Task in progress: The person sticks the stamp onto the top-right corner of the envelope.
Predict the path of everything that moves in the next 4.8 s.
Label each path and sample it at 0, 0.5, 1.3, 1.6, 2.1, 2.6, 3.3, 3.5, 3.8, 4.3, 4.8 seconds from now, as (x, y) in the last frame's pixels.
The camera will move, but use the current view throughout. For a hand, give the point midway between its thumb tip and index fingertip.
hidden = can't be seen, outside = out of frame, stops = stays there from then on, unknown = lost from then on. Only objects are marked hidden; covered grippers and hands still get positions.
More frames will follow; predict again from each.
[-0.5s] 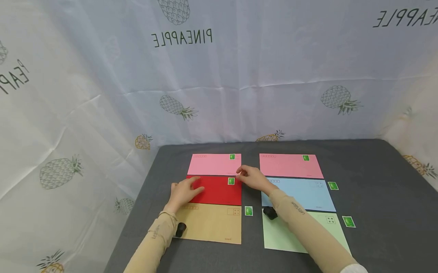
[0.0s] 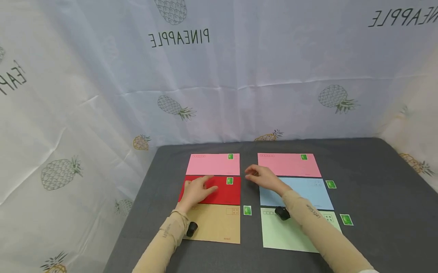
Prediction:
left hand: (215, 183) (233, 184) (259, 189) (267, 193) (268, 195) stops
right hand: (246, 177) (251, 180) (274, 180) (282, 182) (298, 183) (317, 183) (336, 184) stops

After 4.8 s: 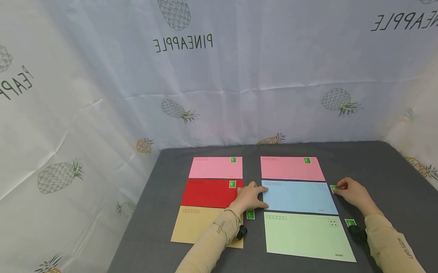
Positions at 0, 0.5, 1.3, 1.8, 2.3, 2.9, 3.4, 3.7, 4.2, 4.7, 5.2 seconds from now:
green postage stamp: (335, 189) (335, 189) (335, 188) (335, 187) (330, 185) (318, 184) stops
right hand: (342, 191) (342, 191) (343, 189) (341, 190) (336, 186) (324, 184) (323, 186) stops

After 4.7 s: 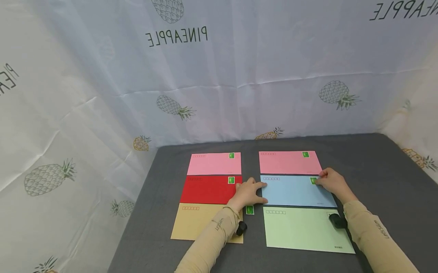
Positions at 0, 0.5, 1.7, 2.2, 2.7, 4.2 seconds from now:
left hand: (268, 195) (268, 195) (269, 196) (266, 192) (253, 190) (206, 206)
right hand: (323, 182) (320, 181) (319, 176) (311, 174) (298, 173) (250, 201)

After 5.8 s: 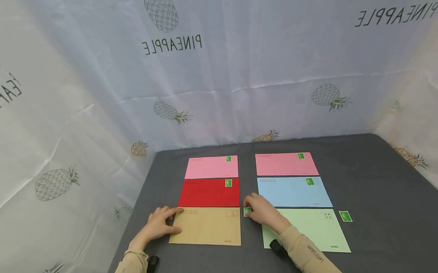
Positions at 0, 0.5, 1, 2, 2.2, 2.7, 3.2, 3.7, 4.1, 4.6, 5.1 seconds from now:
green postage stamp: (247, 212) (247, 212) (241, 213) (226, 213) stops
right hand: (246, 214) (248, 211) (241, 211) (226, 209) (226, 208) (228, 209) (227, 209) (226, 210) (227, 209) (228, 210) (239, 206)

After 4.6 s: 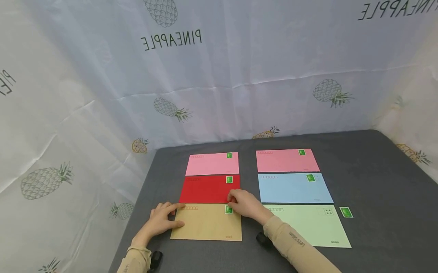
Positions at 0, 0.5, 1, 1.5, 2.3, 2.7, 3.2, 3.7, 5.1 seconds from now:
green postage stamp: (346, 212) (346, 212) (346, 212) (346, 212) (346, 212) (346, 212) (346, 212) (345, 211) (324, 210)
left hand: (184, 217) (194, 212) (213, 210) (246, 207) (272, 219) (275, 223) (274, 224) stops
right hand: (229, 207) (240, 203) (260, 202) (281, 205) (314, 203) (331, 206) (347, 207) (350, 211) (329, 211)

